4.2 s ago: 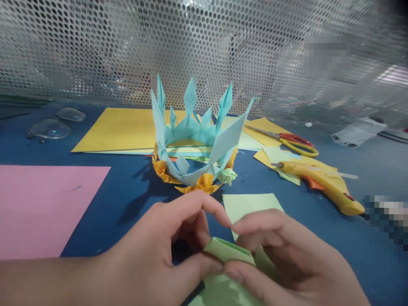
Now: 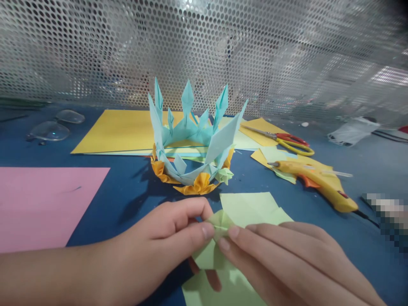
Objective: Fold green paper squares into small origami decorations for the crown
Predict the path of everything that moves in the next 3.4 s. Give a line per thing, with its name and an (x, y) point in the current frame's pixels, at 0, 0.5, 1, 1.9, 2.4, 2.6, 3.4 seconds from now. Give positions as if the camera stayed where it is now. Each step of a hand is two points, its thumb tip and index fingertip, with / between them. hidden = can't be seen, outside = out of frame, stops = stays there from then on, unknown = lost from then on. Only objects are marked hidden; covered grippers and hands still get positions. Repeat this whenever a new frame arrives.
small folded green origami paper: (218, 235) (216, 235) (213, 231) (219, 226) (219, 227) (219, 224) (219, 228)
left hand: (226, 227)/(214, 249) (229, 229)/(216, 251) (219, 219)/(209, 234) (217, 233)/(199, 229) (221, 251)/(214, 239) (229, 242)/(220, 253) (228, 251)/(216, 266)
right hand: (234, 267)/(222, 249) (225, 268)/(217, 252) unknown

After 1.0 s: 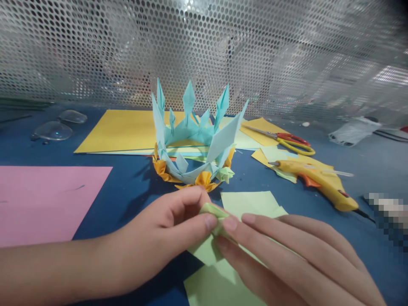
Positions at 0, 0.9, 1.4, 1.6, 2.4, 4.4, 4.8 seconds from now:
small folded green origami paper: (215, 228) (220, 224) (220, 225) (220, 222) (221, 226) (220, 234) (223, 233)
left hand: (220, 217)/(211, 231) (218, 230)/(201, 226) (222, 248)/(216, 237) (230, 240)/(221, 250) (229, 248)/(217, 262) (230, 242)/(201, 270) (230, 255)/(204, 277)

